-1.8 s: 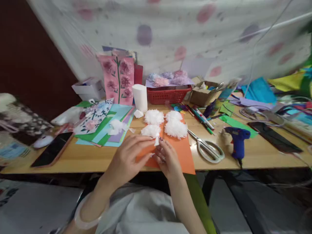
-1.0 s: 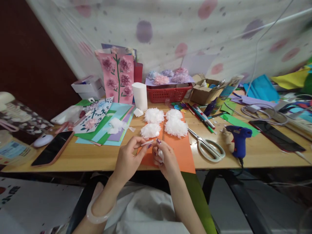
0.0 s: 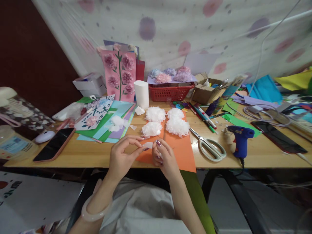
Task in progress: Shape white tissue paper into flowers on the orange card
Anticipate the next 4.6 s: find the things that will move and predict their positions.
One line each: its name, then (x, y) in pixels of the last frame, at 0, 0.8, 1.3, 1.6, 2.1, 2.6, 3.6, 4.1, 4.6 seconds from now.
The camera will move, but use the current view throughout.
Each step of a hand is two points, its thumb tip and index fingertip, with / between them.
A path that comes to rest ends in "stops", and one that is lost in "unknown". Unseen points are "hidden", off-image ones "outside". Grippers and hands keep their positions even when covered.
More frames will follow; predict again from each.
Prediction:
stack of white tissue squares: (160, 157) hidden hidden (161, 153) (161, 152) (162, 152) (164, 151) stops
thin white tissue square: (148, 146) (148, 147) (148, 149) (146, 147) (129, 137) (134, 126) hidden hidden hidden
left hand: (144, 146)/(140, 149) (145, 150)/(141, 148) (146, 151)/(146, 145) (142, 146)/(144, 148) (128, 135)/(126, 136) (136, 126)/(132, 125) (161, 149)/(163, 149) (161, 158)/(162, 153) (159, 155)/(165, 155)
right hand: (156, 140)/(155, 149) (150, 148)/(151, 153) (150, 150)/(150, 152) (148, 148)/(147, 152) (149, 147)/(148, 151) (152, 142)/(149, 146) (165, 135)/(158, 138) (166, 134)/(160, 138) (166, 134)/(162, 138)

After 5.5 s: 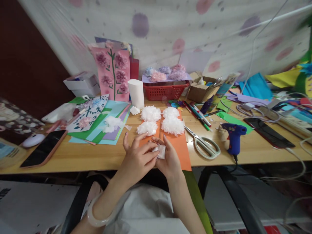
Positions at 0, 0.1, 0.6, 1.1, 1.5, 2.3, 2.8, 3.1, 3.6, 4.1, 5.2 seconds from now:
thin white tissue square: hidden hidden hidden hidden (150, 142) (142, 143) (142, 152) stops
left hand: (155, 153)/(161, 156) (154, 152)/(160, 156) (155, 153)/(161, 156) (154, 152)/(155, 157) (143, 146)/(141, 148) (143, 145)/(137, 146) (146, 151)/(139, 157) (146, 148)/(140, 156) (139, 154)/(145, 150) (138, 153)/(145, 150) (141, 154)/(137, 157)
right hand: (161, 134)/(155, 138) (160, 134)/(155, 138) (160, 134)/(155, 139) (155, 138)/(153, 139) (157, 137)/(153, 139) (150, 142)/(153, 148) (143, 151)/(144, 160) (143, 151)/(142, 162) (145, 149)/(144, 158) (146, 148)/(144, 158) (144, 149)/(144, 161)

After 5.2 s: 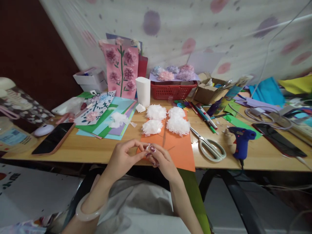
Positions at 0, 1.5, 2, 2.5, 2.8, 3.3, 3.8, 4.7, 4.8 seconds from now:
thin white tissue square: (148, 149) (148, 148) (147, 148) (148, 148) (147, 146) (146, 145) (144, 147) (140, 143) (143, 145)
left hand: (146, 151)/(142, 154) (143, 151)/(148, 149) (143, 149)/(146, 147) (144, 150)/(148, 148) (142, 147)/(144, 146) (142, 146)/(143, 146) (139, 146)/(142, 144) (137, 138)/(132, 131) (141, 140)/(135, 131)
right hand: (149, 146)/(149, 158) (149, 148)/(149, 158) (148, 150)/(148, 156) (148, 150)/(149, 156) (148, 150)/(148, 156) (148, 148)/(147, 156) (147, 150)/(146, 156) (150, 139)/(150, 147) (146, 143)/(147, 148)

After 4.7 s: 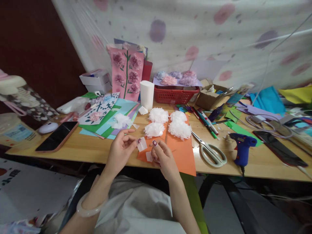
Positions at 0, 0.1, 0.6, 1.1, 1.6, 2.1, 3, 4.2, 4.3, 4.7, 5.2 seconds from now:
thin white tissue square: (142, 144) (146, 147) (147, 145) (150, 153) (150, 149) (147, 153) (150, 151) (144, 152) (147, 154) (143, 152) (134, 144)
left hand: (140, 140)/(135, 132) (144, 141)/(138, 133) (147, 145)/(143, 147) (151, 154)/(147, 159) (150, 151)/(150, 155) (148, 155)/(147, 144) (148, 157)/(144, 160) (139, 146)/(137, 152) (142, 148)/(142, 154) (138, 146)/(136, 152) (132, 141)/(130, 147)
right hand: (152, 141)/(152, 149) (149, 145)/(149, 150) (153, 145)/(155, 149) (152, 151)/(155, 163) (156, 147)/(154, 157) (150, 149)/(150, 156) (153, 151)/(154, 163) (153, 149)/(151, 162) (150, 151)/(152, 162) (148, 150)/(151, 162) (151, 147)/(152, 159)

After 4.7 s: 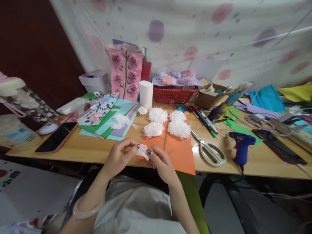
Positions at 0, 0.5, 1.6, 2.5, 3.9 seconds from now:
stack of white tissue squares: hidden hidden (151, 155) (153, 140) (155, 142)
thin white tissue square: (143, 151) (133, 144) (116, 120) hidden hidden
left hand: (138, 145)/(136, 151) (132, 140)/(129, 147) (117, 120)/(115, 117) (154, 139)/(150, 140) (152, 145)/(149, 139)
right hand: (148, 150)/(151, 162) (150, 147)/(152, 159) (155, 151)/(154, 152) (158, 138)/(159, 143) (158, 140)/(158, 149)

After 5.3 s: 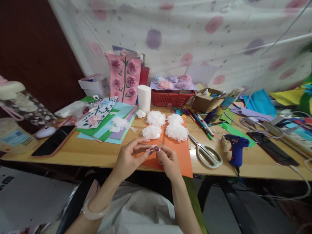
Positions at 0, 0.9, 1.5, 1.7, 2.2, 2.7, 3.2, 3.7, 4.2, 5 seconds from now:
thin white tissue square: (152, 149) (152, 150) (151, 149) (151, 149) (151, 148) (145, 147) (119, 121) (122, 122) stops
left hand: (154, 154)/(149, 144) (150, 152)/(146, 155) (150, 150)/(148, 150) (150, 151)/(147, 153) (150, 149)/(146, 144) (144, 144)/(139, 140) (125, 122)/(122, 119) (167, 156)/(170, 152) (162, 152)/(166, 145) (153, 146)/(150, 147)
right hand: (156, 146)/(149, 154) (156, 147)/(150, 154) (157, 146)/(154, 158) (157, 146)/(157, 160) (154, 152)/(153, 156) (152, 150)/(150, 155) (167, 139)/(162, 142) (171, 136)/(165, 141) (168, 137)/(161, 139) (166, 140)/(162, 141)

